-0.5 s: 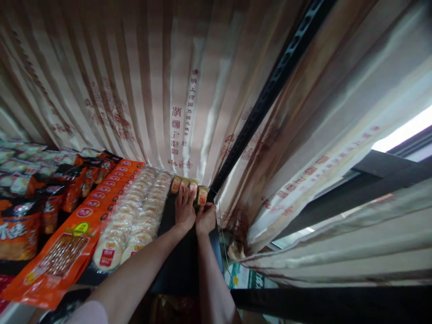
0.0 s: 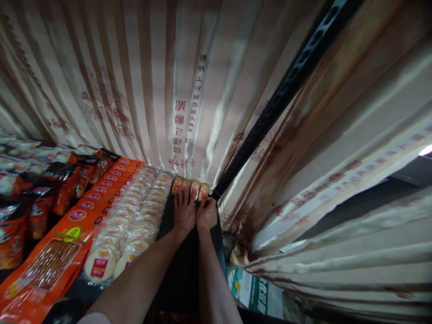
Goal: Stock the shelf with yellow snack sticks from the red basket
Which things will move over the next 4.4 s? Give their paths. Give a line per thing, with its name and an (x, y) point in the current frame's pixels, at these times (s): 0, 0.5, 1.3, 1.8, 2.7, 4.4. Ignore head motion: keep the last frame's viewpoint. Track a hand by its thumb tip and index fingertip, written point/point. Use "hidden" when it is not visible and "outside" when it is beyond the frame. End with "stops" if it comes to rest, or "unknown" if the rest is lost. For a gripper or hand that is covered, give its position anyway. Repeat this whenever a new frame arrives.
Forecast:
left hand: (193, 205)/(195, 190) (193, 205)/(195, 190) (197, 217)/(197, 202) (190, 265)/(194, 256) outside outside
right hand: (205, 201)/(206, 199) (205, 202)/(205, 197) (205, 218)/(204, 209) (195, 269)/(190, 256) outside unknown

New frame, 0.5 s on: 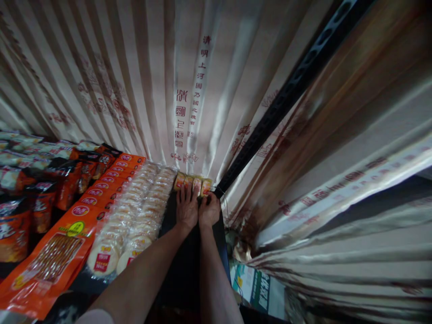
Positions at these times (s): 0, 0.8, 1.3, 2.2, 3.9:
left hand: (196, 202)/(197, 187) (200, 214)/(200, 199) (192, 262)/(197, 253) outside outside
right hand: (208, 199)/(208, 193) (208, 215)/(207, 206) (197, 267)/(192, 253) outside unknown

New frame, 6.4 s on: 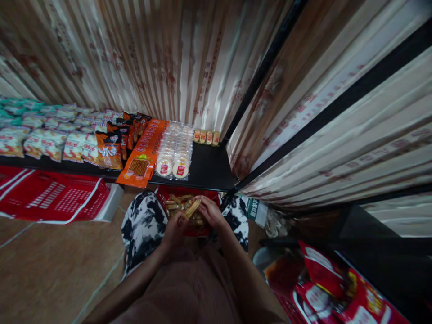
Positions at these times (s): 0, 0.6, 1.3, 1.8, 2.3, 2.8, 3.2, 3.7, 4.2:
yellow snack stick packet: (192, 209) (186, 202) (189, 199) (199, 200) (211, 186) (218, 168) (222, 158) (224, 150) (228, 141)
left hand: (187, 219)/(185, 223) (179, 210)/(181, 210) (181, 200)/(184, 194) (191, 202)/(192, 194) (203, 187)/(202, 182) (209, 174)/(211, 169) (214, 169)/(215, 161) (218, 159)/(218, 151) (222, 153)/(220, 146)
right hand: (201, 197)/(197, 198) (197, 202)/(196, 196) (192, 211)/(191, 200) (197, 208)/(194, 202) (208, 194)/(205, 188) (216, 176)/(214, 170) (217, 169)/(219, 161) (220, 161)/(222, 153) (222, 153)/(227, 146)

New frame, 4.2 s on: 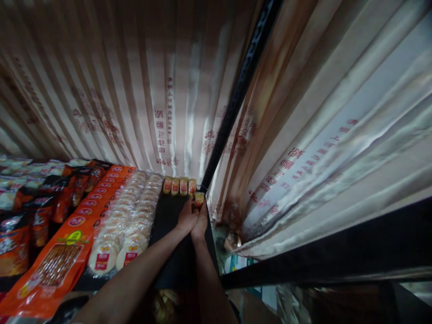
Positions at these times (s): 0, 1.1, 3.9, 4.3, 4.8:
yellow snack stick packet: (199, 199) (201, 190) (195, 192) stops
left hand: (195, 211)/(194, 198) (195, 203)/(196, 194) (160, 311)/(168, 301) outside outside
right hand: (197, 210)/(203, 199) (197, 204)/(203, 193) (163, 316)/(160, 297) outside (155, 323)/(153, 303)

